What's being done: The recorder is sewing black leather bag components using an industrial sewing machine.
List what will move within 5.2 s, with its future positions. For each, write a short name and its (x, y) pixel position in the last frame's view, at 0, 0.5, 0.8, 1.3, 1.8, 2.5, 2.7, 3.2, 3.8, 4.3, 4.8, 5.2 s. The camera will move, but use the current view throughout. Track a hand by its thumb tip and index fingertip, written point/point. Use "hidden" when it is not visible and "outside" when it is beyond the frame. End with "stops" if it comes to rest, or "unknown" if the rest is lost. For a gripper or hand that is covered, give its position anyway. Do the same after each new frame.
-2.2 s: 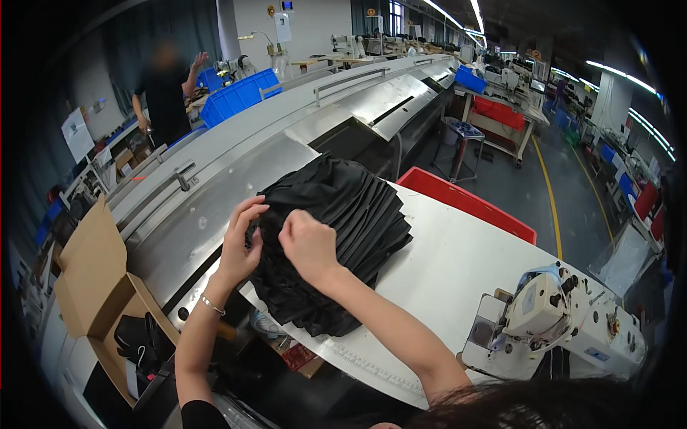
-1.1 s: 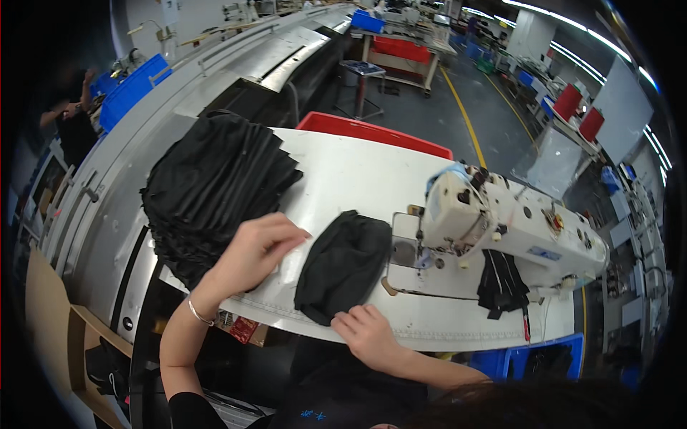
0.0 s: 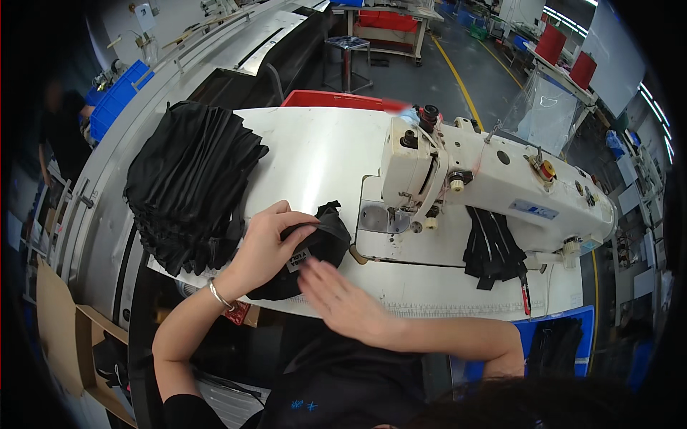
black fabric pouch piece: (311, 249) (334, 268) (342, 258) (348, 253) (353, 226) stops
black zipper strip: hidden hidden hidden hidden hidden hidden hidden hidden (502, 334) (395, 316) (381, 322) (376, 354)
left hand: (309, 232)/(315, 221) (366, 219)/(361, 212) (367, 209)/(372, 197) (380, 205)/(387, 189) (282, 199)/(302, 237) (374, 278)/(375, 314) (427, 288)/(423, 300) (461, 232)/(466, 222) (484, 230)/(487, 212) (370, 314)/(383, 287) (297, 290)/(300, 282) (338, 358)/(352, 347)
right hand: (323, 313)/(304, 286) (353, 296)/(341, 273) (374, 303)/(359, 279) (382, 278)/(366, 254) (331, 322)/(330, 282) (451, 247)/(451, 241) (474, 203)/(477, 195) (504, 191)/(500, 184) (498, 320)/(486, 314) (403, 327)/(396, 318) (431, 326)/(425, 325) (405, 361)/(412, 343)

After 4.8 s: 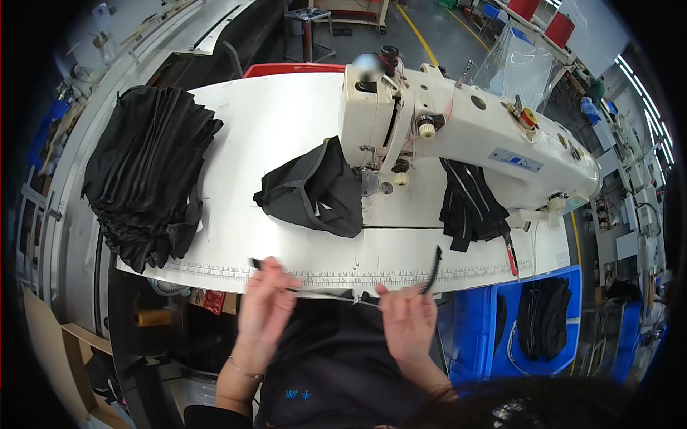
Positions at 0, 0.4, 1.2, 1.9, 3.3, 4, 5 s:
black fabric pouch piece: (313, 191) (313, 191) (299, 161) (268, 173) (266, 170) (273, 174) (281, 166)
black zipper strip: (360, 297) (359, 333) (361, 248) (363, 261) (355, 266) (361, 254) (357, 254)
left hand: (263, 271)/(266, 261) (318, 343)/(331, 329) (334, 206)/(339, 193) (331, 228)/(342, 212) (326, 228)/(341, 217) (339, 230)/(353, 213) (331, 230)/(341, 206)
right hand: (417, 297)/(410, 296) (392, 337)/(397, 316) (382, 231)/(373, 211) (376, 245)/(367, 225) (369, 256)/(350, 238) (377, 235)/(364, 223) (387, 232)/(380, 220)

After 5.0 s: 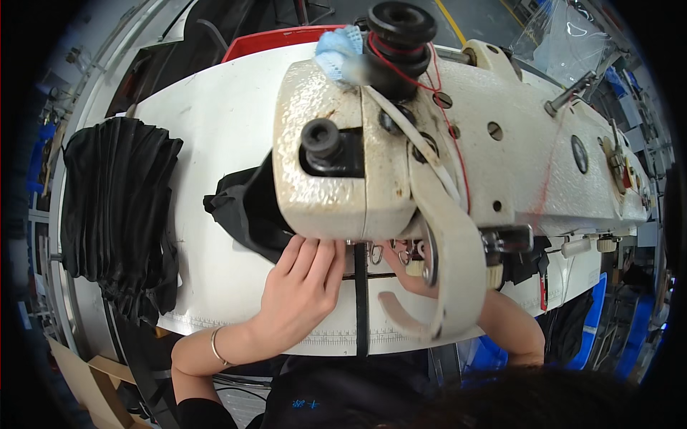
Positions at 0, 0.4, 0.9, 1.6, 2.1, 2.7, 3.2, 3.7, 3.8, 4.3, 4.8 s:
black fabric pouch piece: (249, 209) (261, 205) (230, 219) (252, 262) (268, 222) (303, 243) (292, 256) (308, 275) (309, 268) (311, 267) (300, 266)
black zipper strip: (362, 295) (359, 298) (359, 306) (359, 318) (363, 298) (363, 301) (362, 284) (362, 292) stops
left hand: (326, 282)/(335, 252) (334, 256)/(334, 241) (319, 266)/(335, 255) (342, 287)/(354, 269) (324, 294)/(325, 283) (306, 313)/(298, 316) (277, 280)/(283, 273) (340, 351)/(342, 346) (337, 347)/(352, 336) (336, 350)/(350, 338) (302, 343)/(321, 330)
right hand: (399, 264)/(390, 252) (381, 280)/(364, 266) (382, 294)/(370, 283) (378, 304)/(371, 295) (383, 328)/(358, 323) (365, 372)/(348, 341) (377, 359)/(368, 344) (378, 363)/(369, 346) stops

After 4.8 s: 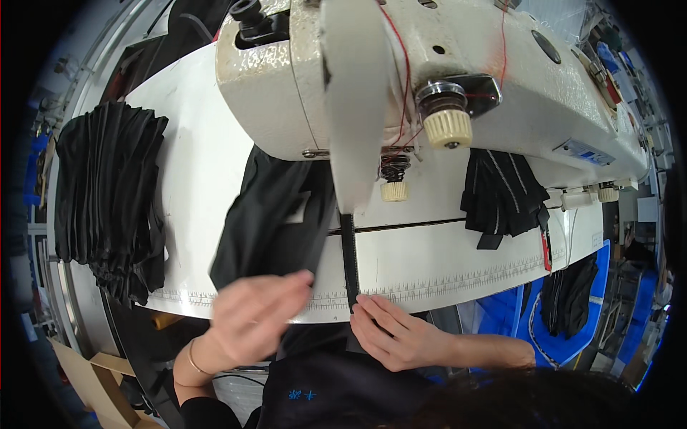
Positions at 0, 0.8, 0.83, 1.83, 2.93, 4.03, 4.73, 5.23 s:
black fabric pouch piece: (277, 220) (294, 235) (294, 235) hidden (243, 190) (219, 213) (212, 217) (213, 169)
black zipper strip: (350, 257) (351, 262) (351, 262) (351, 245) (347, 235) (317, 278) (320, 261) (335, 263)
left hand: (285, 306)/(302, 288) (329, 316)/(341, 297) (329, 315)/(341, 298) (311, 235)/(324, 220) (308, 232)/(330, 208) (261, 251)/(265, 218) (304, 218)/(309, 197) (324, 163)/(330, 135)
right hand: (374, 334)/(363, 317) (370, 338)/(360, 320) (370, 338)/(360, 320) (375, 257)/(360, 239) (370, 236)/(357, 220) (310, 237)/(317, 242) (344, 275)/(325, 262) (371, 227)/(350, 207)

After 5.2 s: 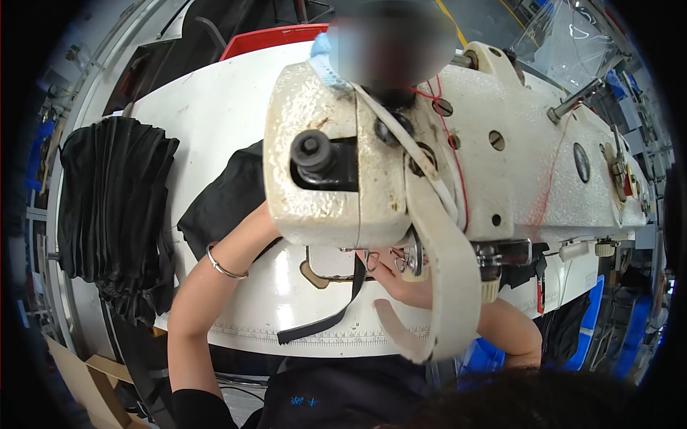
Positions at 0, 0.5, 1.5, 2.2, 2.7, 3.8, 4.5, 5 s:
black fabric pouch piece: (228, 202) (226, 201) (250, 216) (245, 198) (247, 204) (215, 212) (206, 225) (195, 239)
left hand: (339, 204)/(346, 176) (329, 217)/(341, 182) (208, 201)/(214, 191) (272, 222)/(278, 213) (313, 235)/(329, 213) (317, 258)/(333, 232) (317, 269)/(332, 246) (315, 275)/(323, 253)
right hand: (379, 268)/(361, 249) (380, 278)/(360, 258) (301, 284)/(301, 275) (304, 279)/(289, 261) (360, 349)/(338, 323) (357, 282)/(349, 262) (365, 284)/(363, 270) (367, 279)/(372, 269)

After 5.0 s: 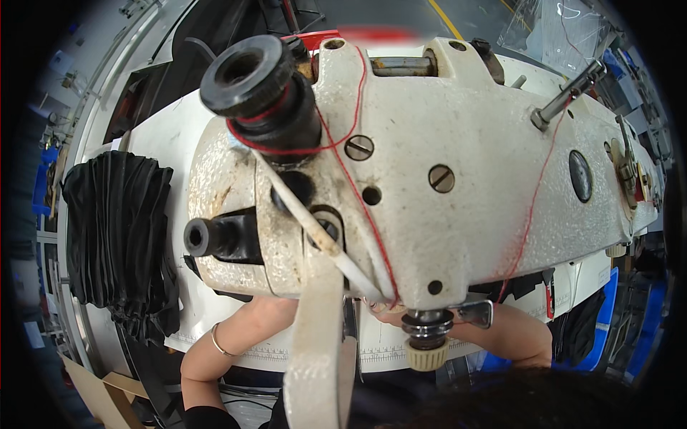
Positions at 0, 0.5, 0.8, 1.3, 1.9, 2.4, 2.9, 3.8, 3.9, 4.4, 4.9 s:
black fabric pouch piece: (193, 266) (202, 280) (209, 290) (230, 262) (226, 235) (228, 230) (231, 227) (236, 221) (236, 221) (244, 257) (231, 255)
black zipper strip: (350, 320) (349, 321) (351, 321) (343, 327) (345, 328) (345, 325) (343, 324) (346, 315) (345, 315) (319, 327) (341, 323)
left hand: (313, 293)/(319, 272) (314, 294)/(317, 276) (319, 302)/(331, 281) (324, 294)/(332, 272) (318, 278)/(329, 264) (319, 280)/(331, 263) (324, 278)/(335, 259) (323, 267)/(338, 249) (323, 267)/(340, 251) (326, 288)/(339, 271) (316, 283)/(336, 271)
right hand: (364, 296)/(368, 285) (358, 298)/(362, 289) (365, 297)/(367, 289) (377, 297)/(352, 285) (358, 295)/(341, 272) (378, 271)/(356, 259) (380, 274)/(356, 257) (389, 274)/(366, 257) (390, 273)/(366, 256) (366, 295)/(353, 280) (379, 290)/(350, 281)

